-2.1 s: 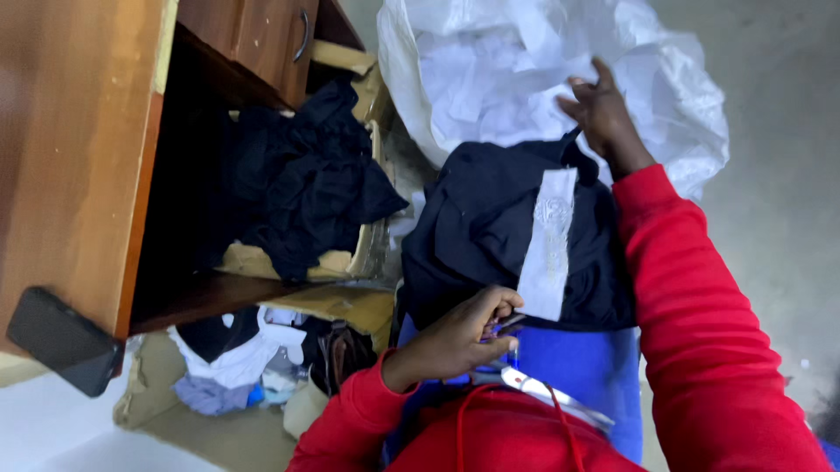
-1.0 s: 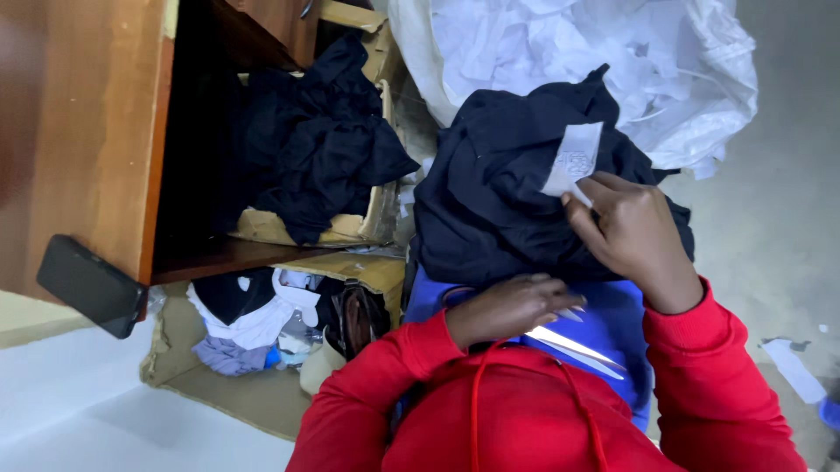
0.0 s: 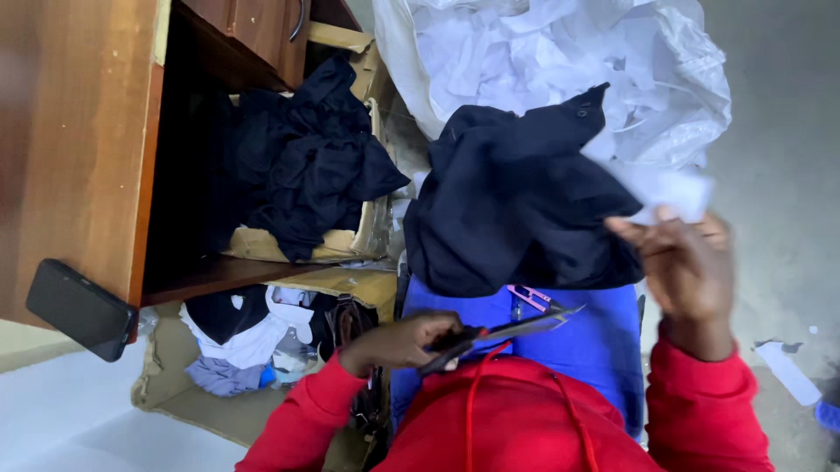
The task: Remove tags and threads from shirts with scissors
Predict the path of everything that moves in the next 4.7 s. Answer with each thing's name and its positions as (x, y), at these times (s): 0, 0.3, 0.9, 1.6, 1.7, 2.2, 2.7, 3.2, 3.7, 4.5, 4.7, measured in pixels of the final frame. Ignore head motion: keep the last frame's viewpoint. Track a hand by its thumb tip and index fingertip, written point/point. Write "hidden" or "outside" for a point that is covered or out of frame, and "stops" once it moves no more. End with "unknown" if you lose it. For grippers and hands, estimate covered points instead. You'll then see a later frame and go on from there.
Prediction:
large scissors with red pivot: (486, 336) (509, 299) (508, 280) (483, 275) (481, 282) (490, 276) (492, 230) (626, 118) (465, 122) (583, 208) (516, 210)
navy school polo shirt: (518, 197) (518, 195) (520, 190) (515, 190) (510, 191) (513, 191) (521, 191) (550, 200) (551, 195) (527, 177) (532, 180)
white backing strip: (663, 191) (595, 188) (564, 209) (538, 218) (525, 238) (518, 248) (506, 256) (548, 339) (567, 298) (579, 239) (583, 222)
left hand: (458, 366)/(465, 345) (491, 350)/(476, 331) (497, 335)/(491, 307) (448, 325)/(437, 291) (468, 333)/(451, 319) (488, 333)/(475, 333) (498, 286)/(492, 294) (570, 159)/(566, 132) (494, 164)/(483, 144) (541, 250)/(541, 221) (533, 273)/(526, 250)
right hand: (660, 212)/(665, 249) (608, 213)/(596, 209) (558, 238)/(561, 231) (533, 270)/(538, 272) (514, 276)/(525, 279) (510, 287)/(517, 288) (504, 297)/(514, 302) (516, 277)/(500, 272) (581, 251)/(535, 220) (528, 240)/(541, 232) (575, 221)/(563, 230)

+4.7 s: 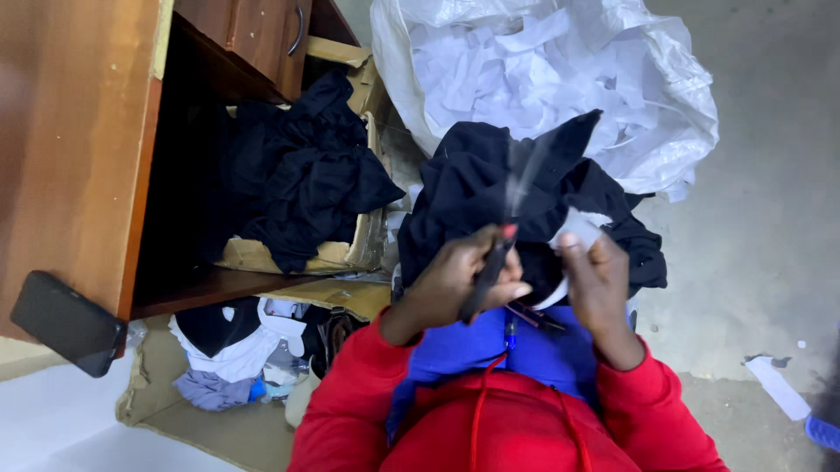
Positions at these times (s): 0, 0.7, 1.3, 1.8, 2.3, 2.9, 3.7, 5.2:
large scissors with red pivot: (509, 232) (506, 276) (511, 247) (565, 168) (138, 104) (386, 175) (485, 350) (479, 355)
pink thread snips: (534, 317) (534, 317) (534, 317) (534, 317) (534, 317) (534, 317) (534, 317) (341, 309)
navy school polo shirt: (525, 197) (528, 201) (525, 200) (513, 203) (316, 150) (301, 173) stops
navy school polo shirt: hidden hidden hidden hidden (517, 225) (517, 225) (517, 225) (486, 293)
white backing strip: (575, 239) (571, 241) (544, 262) (573, 258) (608, 244) (613, 136) hidden hidden
left hand: (526, 291)/(519, 267) (483, 328)/(465, 319) (496, 296)/(471, 297) (534, 194)/(528, 180) (138, 124)/(135, 131) (405, 213)/(383, 211) (450, 347)/(444, 351) (389, 356)/(393, 321)
right hand: (567, 238)/(555, 246) (561, 244)/(553, 245) (541, 266)/(538, 278) (576, 267)/(569, 271) (605, 249)/(598, 259) (607, 98)/(610, 104) (560, 172)/(566, 144) (528, 306)/(552, 237)

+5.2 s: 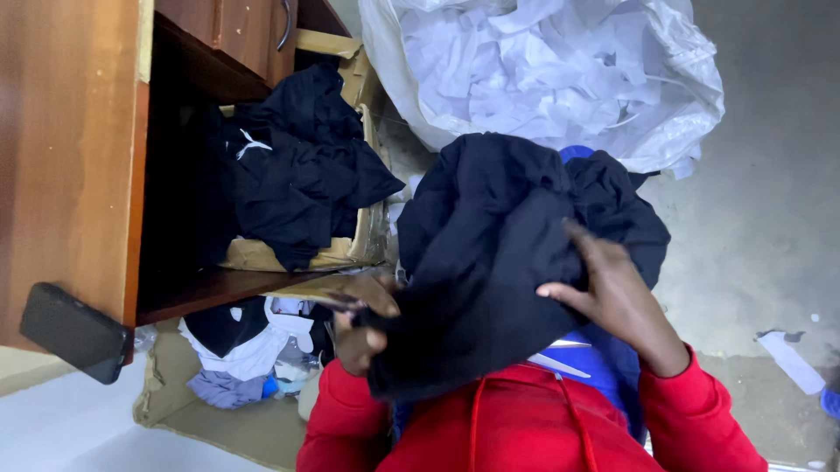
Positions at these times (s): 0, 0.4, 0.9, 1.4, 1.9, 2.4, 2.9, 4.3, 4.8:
pink thread snips: (344, 304) (354, 226) (398, 233) (442, 239) (369, 205) (408, 211) (393, 244) (455, 314) (506, 283)
navy school polo shirt: (492, 282) (558, 218) (638, 214) (566, 232) (512, 235) (567, 226) (531, 222) (552, 240) (527, 231)
left hand: (395, 350)/(398, 314) (384, 226)/(380, 194) (526, 253)/(494, 180) (477, 251)/(480, 193) (424, 214)/(409, 187) (432, 226)/(426, 203) (430, 242)/(415, 231) (460, 331)/(464, 307) (515, 305)/(510, 245)
right hand: (536, 292)/(559, 221) (713, 228)/(701, 254) (734, 258)/(728, 235) (572, 291)/(617, 225) (646, 263)/(632, 247) (536, 324)/(546, 305) (561, 295)/(590, 249) (634, 277)/(637, 228) (594, 271)/(579, 255)

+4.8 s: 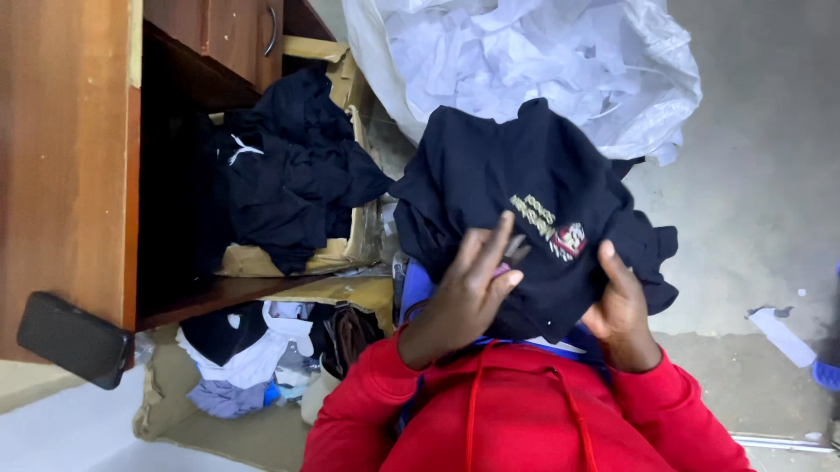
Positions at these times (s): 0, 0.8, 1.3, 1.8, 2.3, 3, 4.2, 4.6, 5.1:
pink thread snips: (509, 258) (523, 269) stops
navy school polo shirt: (525, 210) (513, 206) (513, 203) (511, 204) (508, 207) (512, 207) (512, 211) stops
left hand: (520, 277)/(511, 219) (532, 279)/(517, 258) (536, 274)/(518, 255) (531, 279)/(526, 266) (530, 281)/(521, 267) (521, 280)/(526, 262) (515, 271)/(540, 263) (517, 274)/(537, 262) (517, 277)/(522, 253)
right hand: (593, 244)/(577, 230) (577, 253)/(560, 250) (578, 258)/(561, 249) (580, 253)/(558, 252) (577, 258)/(561, 258) (581, 256)/(575, 236) (569, 269)/(569, 252) (571, 270)/(573, 253) (587, 261)/(579, 244)

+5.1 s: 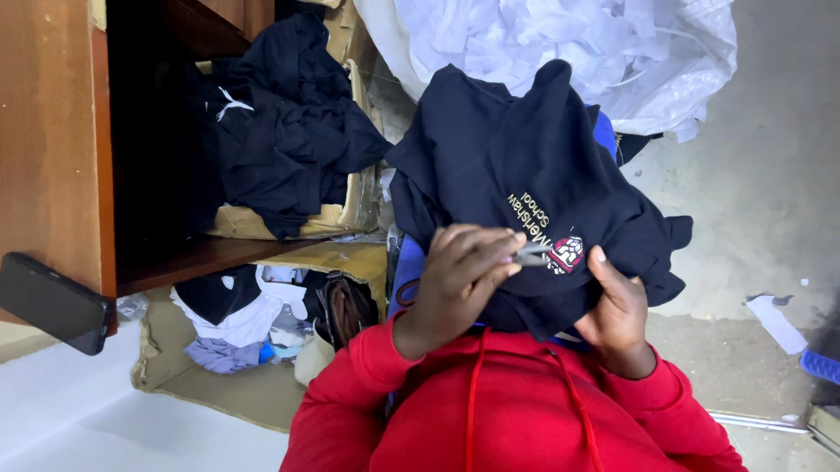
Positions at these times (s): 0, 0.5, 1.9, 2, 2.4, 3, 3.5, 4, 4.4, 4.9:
pink thread snips: (528, 254) (525, 266) (468, 235) (485, 232) (458, 217) (409, 191) (423, 199) (456, 140) (459, 175) (465, 189)
navy school polo shirt: (522, 187) (514, 190) (524, 190) (516, 192) (502, 185) (512, 198) (523, 185) (526, 189) (520, 181) (524, 177)
white embroidery backing sheet: hidden hidden (561, 284) (579, 281) (590, 180) (533, 150) (523, 203) (530, 186) (517, 204) (518, 207)
left hand: (517, 263)/(524, 238) (513, 275)/(518, 257) (494, 291)/(518, 271) (478, 290)/(509, 260) (430, 162)/(440, 159) (462, 184)/(456, 198) (450, 204)/(449, 225) (503, 158)/(487, 140) (499, 172)/(489, 170) (502, 178)/(498, 181)
right hand: (593, 247)/(586, 227) (598, 282)/(575, 225) (564, 268)/(558, 253) (562, 247)/(555, 240) (634, 166)/(631, 181) (583, 198)/(634, 159) (559, 239)/(550, 238) (544, 166)/(590, 137) (506, 170)/(535, 147) (500, 164)/(538, 171)

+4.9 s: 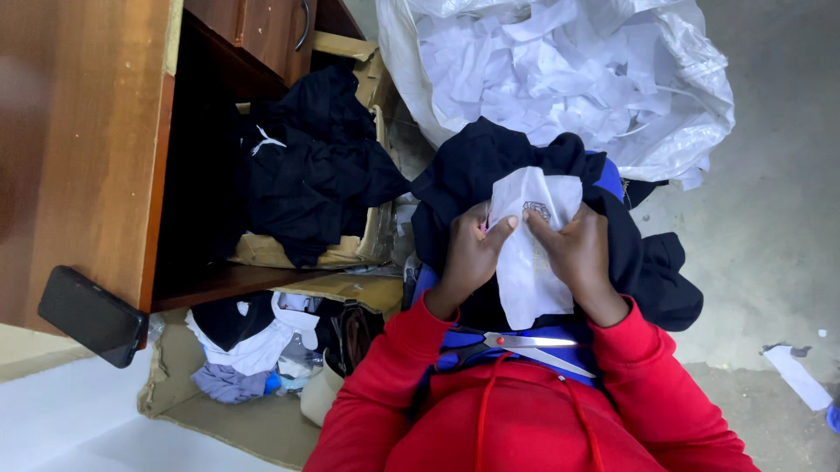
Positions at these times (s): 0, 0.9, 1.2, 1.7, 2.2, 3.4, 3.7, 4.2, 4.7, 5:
large scissors with red pivot: (499, 341) (499, 341) (499, 341) (499, 341) (499, 341) (499, 341) (499, 341) (494, 330) (484, 325) (448, 343)
pink thread snips: (484, 226) (527, 222) (539, 221) (558, 214) (564, 216) (484, 169) (465, 245) (441, 343) (442, 338) hidden
navy school polo shirt: (538, 216) (536, 214) (538, 217) (529, 208) (518, 204) (514, 212) (514, 212) (514, 212) (515, 214) (523, 216)
white embroidery backing sheet: (533, 244) (564, 208) (565, 226) (585, 223) (592, 228) (568, 196) (605, 31) hidden hidden hidden
left hand: (519, 216)/(515, 220) (565, 231)/(561, 207) (547, 237)/(531, 219) (566, 241)/(545, 214) (573, 245)/(550, 214) (506, 165)/(528, 155) (492, 261)/(484, 271) (445, 357)/(450, 330) (449, 349)/(442, 318) (403, 378)/(408, 364)
right hand: (517, 204)/(552, 212) (565, 238)/(574, 224) (565, 235)/(571, 238) (571, 237)/(579, 240) (586, 245)/(590, 248) (573, 197)/(573, 195) (568, 70)/(578, 70) (643, 177)/(640, 190) (547, 278)/(552, 252) (563, 283)/(561, 248)

